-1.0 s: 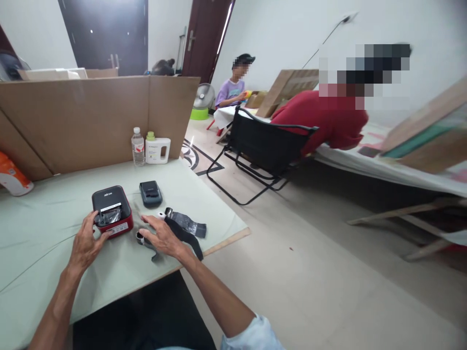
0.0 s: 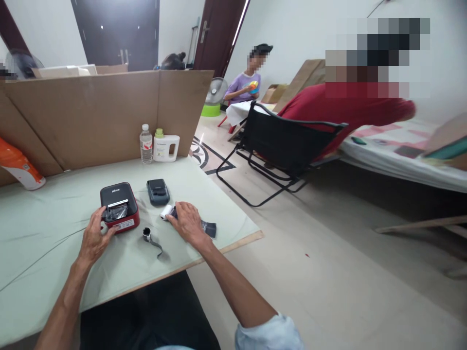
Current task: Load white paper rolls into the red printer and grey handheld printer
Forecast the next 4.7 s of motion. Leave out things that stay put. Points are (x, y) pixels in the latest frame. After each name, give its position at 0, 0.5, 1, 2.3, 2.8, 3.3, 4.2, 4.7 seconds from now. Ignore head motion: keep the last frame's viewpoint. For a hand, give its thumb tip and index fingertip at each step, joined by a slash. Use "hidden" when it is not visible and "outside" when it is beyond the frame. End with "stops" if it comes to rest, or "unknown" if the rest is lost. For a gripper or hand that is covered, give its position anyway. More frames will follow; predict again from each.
left hand: (115, 225)/(107, 206) (115, 225)/(107, 207) (116, 226)/(107, 208) (113, 227)/(105, 213) (112, 227)/(107, 214) (113, 227)/(108, 217) (110, 227)/(106, 214) (117, 219)/(116, 209)
right hand: (167, 215)/(172, 210) (166, 217)/(163, 213) (159, 219)/(156, 211) (134, 219)/(128, 204) (134, 220)/(128, 203) (134, 221)/(128, 203) (133, 223)/(126, 206) (129, 222)/(126, 199)

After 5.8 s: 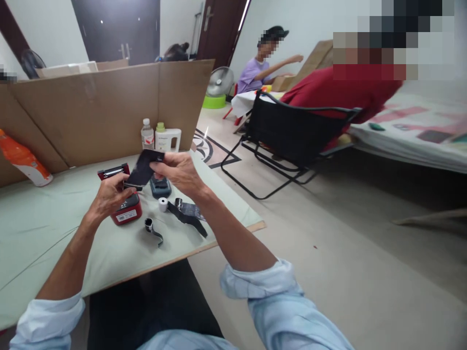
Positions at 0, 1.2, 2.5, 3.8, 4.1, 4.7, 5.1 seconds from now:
thick white paper roll with black tail: (163, 204) hidden hidden (163, 206) (173, 203) (172, 228) (179, 228)
white paper roll with dark tail: (131, 185) (193, 186) (184, 190) hidden (180, 198) stops
right hand: (148, 163)/(157, 173) (198, 187)/(192, 186) (187, 190)/(182, 191) (179, 199)/(174, 197) (181, 202)/(172, 213) (174, 228)/(169, 229) (182, 227)/(171, 229)

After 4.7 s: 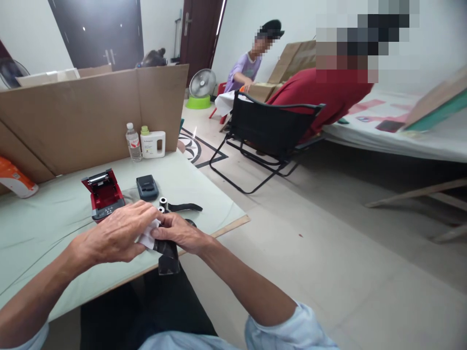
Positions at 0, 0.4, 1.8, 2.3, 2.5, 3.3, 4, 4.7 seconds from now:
thick white paper roll with black tail: (150, 233) (154, 232) (159, 235) (160, 234) (155, 238) (159, 241) (154, 214) (153, 216)
left hand: (146, 236)/(158, 231) (157, 246)/(159, 215) (159, 250)/(161, 208) (161, 252)/(159, 208) (160, 251)/(171, 218) (161, 254)/(164, 229) (147, 215)/(151, 219) (151, 220)/(155, 214)
right hand: (151, 233)/(150, 234) (158, 232)/(152, 234) (164, 233)/(156, 237) (166, 233)/(157, 237) (158, 237)/(156, 241) (164, 237)/(159, 246) (175, 229)/(172, 221) (197, 229)/(193, 230)

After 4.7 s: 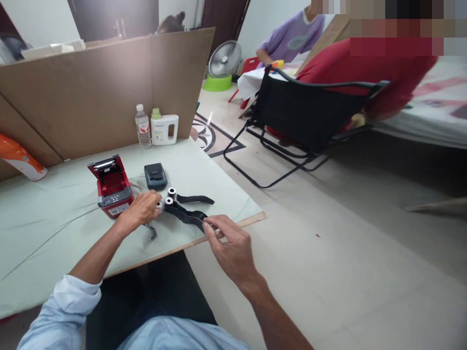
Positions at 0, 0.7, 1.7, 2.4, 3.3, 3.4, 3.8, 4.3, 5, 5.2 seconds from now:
thin paper roll with dark tail: hidden (142, 218) (148, 223) (145, 234) (142, 242) (145, 247) (138, 248) (106, 196) (111, 191) (111, 193)
left hand: (156, 209)/(161, 204) (141, 222)/(147, 213) (146, 223)/(146, 225) (142, 227)/(142, 238) (137, 241)/(138, 245) (138, 247)/(139, 249) (137, 247)/(144, 243) (108, 199)/(113, 194) (109, 194)/(116, 188) (109, 195)/(118, 190)
right hand: (207, 224)/(202, 224) (156, 235)/(152, 231) (159, 224)/(159, 218) (160, 219)/(162, 227) (153, 228)/(153, 233) (151, 231)/(150, 234) (144, 226)/(142, 229) (117, 194)/(110, 198) (119, 196)/(114, 197) (119, 196)/(115, 198)

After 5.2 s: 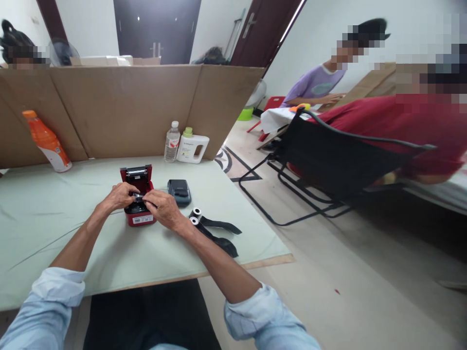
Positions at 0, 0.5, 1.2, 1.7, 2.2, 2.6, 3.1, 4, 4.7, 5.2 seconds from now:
red and black printer: (139, 199) (139, 199) (138, 201) (139, 200) (143, 193) (146, 191) (150, 189) (141, 197) (140, 201) (139, 201)
left hand: (133, 198)/(142, 195) (131, 195)/(140, 195) (124, 187)/(125, 178) (125, 202)/(127, 193) (131, 201)/(130, 189) (134, 199)/(125, 173) unknown
right hand: (146, 201)/(140, 202) (147, 200)/(142, 202) (143, 208)/(138, 208) (142, 208)/(139, 209) (139, 203)/(140, 204) (139, 202)/(140, 202) (139, 200)/(140, 202) (142, 211)/(142, 195) (147, 218)/(146, 190) (147, 217)/(144, 191)

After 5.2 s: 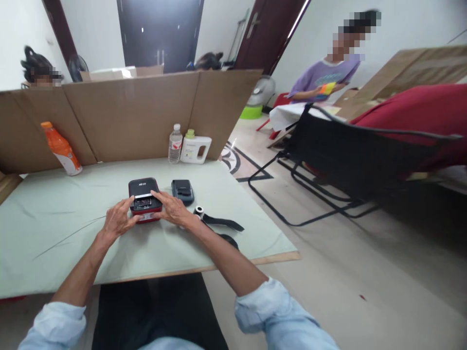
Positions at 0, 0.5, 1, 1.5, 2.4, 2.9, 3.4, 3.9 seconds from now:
red and black printer: (144, 199) (144, 200) (145, 196) (145, 197) (146, 194) (128, 194) (90, 207) (91, 206)
left hand: (138, 214)/(135, 197) (138, 214)/(134, 194) (138, 213)/(134, 191) (139, 214)/(135, 193) (142, 213)/(137, 194) (125, 213)/(116, 189) (88, 223)/(74, 202) (123, 214)/(122, 197)
right hand: (152, 215)/(149, 191) (152, 214)/(149, 190) (144, 211)/(142, 204) (147, 210)/(147, 197) (150, 212)/(153, 188) (131, 210)/(135, 185) (91, 223)/(97, 195) (148, 204)/(147, 187)

